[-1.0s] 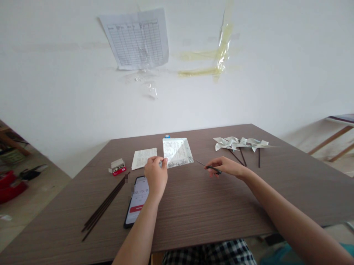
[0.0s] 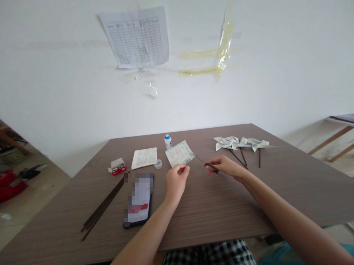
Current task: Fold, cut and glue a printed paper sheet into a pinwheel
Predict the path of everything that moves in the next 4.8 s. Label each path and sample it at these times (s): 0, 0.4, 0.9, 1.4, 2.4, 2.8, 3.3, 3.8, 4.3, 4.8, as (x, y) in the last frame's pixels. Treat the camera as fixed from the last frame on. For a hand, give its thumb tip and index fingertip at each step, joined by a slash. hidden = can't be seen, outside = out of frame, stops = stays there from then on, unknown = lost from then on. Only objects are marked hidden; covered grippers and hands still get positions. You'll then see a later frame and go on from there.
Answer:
printed paper square: (180, 154) (181, 160) (183, 159) (182, 161) (173, 147) stops
black-handled scissors: (208, 165) (209, 171) (207, 176) (207, 178) (196, 176) stops
left hand: (188, 168)/(189, 170) (187, 168)/(184, 169) (185, 167)/(180, 167) (182, 166)/(183, 166) (183, 158)/(174, 162) stops
right hand: (202, 169)/(203, 170) (203, 177)/(207, 180) (202, 184)/(205, 185) (200, 185)/(205, 187) (192, 180)/(192, 179) stops

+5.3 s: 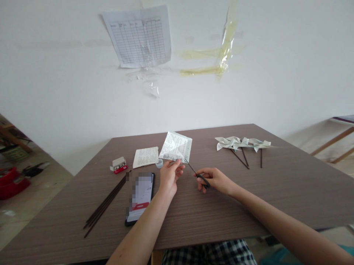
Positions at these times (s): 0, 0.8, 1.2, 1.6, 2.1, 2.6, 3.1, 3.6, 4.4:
left hand: (185, 158)/(177, 161) (185, 158)/(175, 161) (188, 157)/(176, 162) (188, 158)/(176, 162) (190, 159)/(178, 161) (189, 160)/(180, 160) stops

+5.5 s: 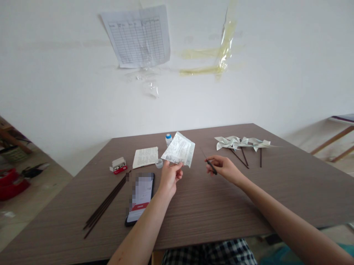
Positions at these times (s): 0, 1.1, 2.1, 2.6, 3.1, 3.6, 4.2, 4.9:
printed paper square: (179, 150) (196, 162) (194, 154) (194, 154) (191, 152) (177, 149) (178, 147) (180, 146)
black-handled scissors: (209, 163) (211, 158) (210, 159) (210, 160) (208, 162) (200, 172) (198, 175) (195, 179)
left hand: (186, 163)/(177, 159) (188, 167)/(184, 159) (195, 165)/(190, 166) (197, 168)/(192, 169) (195, 164)/(188, 168) (184, 159)/(178, 163) (180, 159)/(176, 161) (184, 159)/(179, 163)
right hand: (204, 167)/(203, 163) (207, 164)/(208, 157) (202, 162)/(208, 158) (201, 162)/(208, 158) (200, 163)/(205, 160) (193, 175)/(195, 173) unknown

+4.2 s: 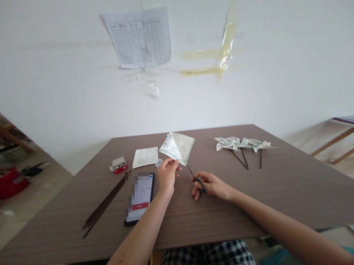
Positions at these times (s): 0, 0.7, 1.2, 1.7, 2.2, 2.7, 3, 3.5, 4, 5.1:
left hand: (180, 159)/(176, 161) (184, 159)/(179, 163) (184, 159)/(178, 164) (185, 158)/(179, 164) (185, 158)/(179, 166) (187, 158)/(180, 166) (187, 159)/(180, 165) (189, 161)/(183, 165) (188, 159)/(180, 165) (186, 156)/(179, 165)

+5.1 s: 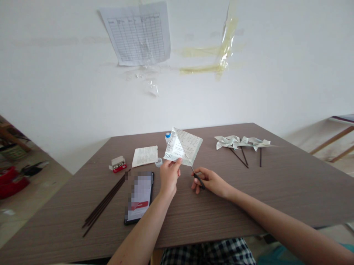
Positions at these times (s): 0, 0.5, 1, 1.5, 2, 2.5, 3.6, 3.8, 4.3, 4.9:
printed paper square: (183, 146) (184, 147) (184, 147) (184, 147) (184, 148) (184, 147) (184, 149) (183, 147) (184, 150) (195, 166)
black-handled scissors: (196, 175) (196, 174) (196, 174) (195, 173) (195, 173) (195, 173) (195, 174) (195, 175) (211, 158) (208, 157)
left hand: (185, 154)/(179, 164) (187, 155)/(179, 164) (188, 155)/(180, 165) (188, 156)/(179, 165) (188, 155)/(179, 165) (188, 155)/(180, 164) (188, 156)/(180, 165) (186, 155)/(178, 164) (183, 158)/(179, 163) (189, 170)/(188, 170)
right hand: (190, 180)/(192, 178) (190, 179)/(192, 177) (190, 180)/(193, 177) (189, 179)/(192, 177) (189, 179)/(192, 176) (189, 179)/(191, 177) (189, 180)/(192, 177) (190, 182)/(193, 179) (202, 162)/(206, 156) (205, 163)/(203, 156)

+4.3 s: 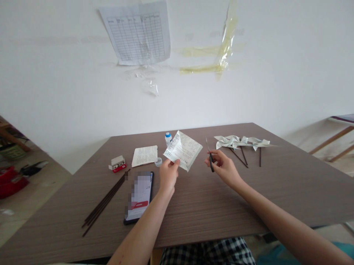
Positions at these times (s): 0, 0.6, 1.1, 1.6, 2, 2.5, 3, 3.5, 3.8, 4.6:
printed paper square: (183, 150) (194, 166) (193, 164) (194, 158) (195, 154) (193, 157) (192, 154) (181, 148) (178, 146) (176, 145)
black-handled scissors: (210, 158) (207, 157) (206, 158) (209, 158) (212, 156) (208, 160) (207, 160) (205, 162) (198, 169) (195, 175)
left hand: (183, 158)/(179, 163) (189, 170)/(187, 170) (182, 167)/(182, 169) (179, 161)/(175, 159) (192, 168)/(190, 168) (192, 166)/(189, 168) (195, 168)/(190, 170) (185, 161)/(181, 164) (184, 159)/(179, 162) (183, 158)/(178, 162)
right hand: (202, 161)/(205, 155) (204, 163)/(202, 155) (205, 166)/(202, 160) (204, 164)/(205, 157) (204, 161)/(208, 155) (199, 163)/(204, 158) (198, 163)/(203, 158) (198, 161)/(200, 163) (194, 169)/(193, 170) (190, 179)/(189, 178)

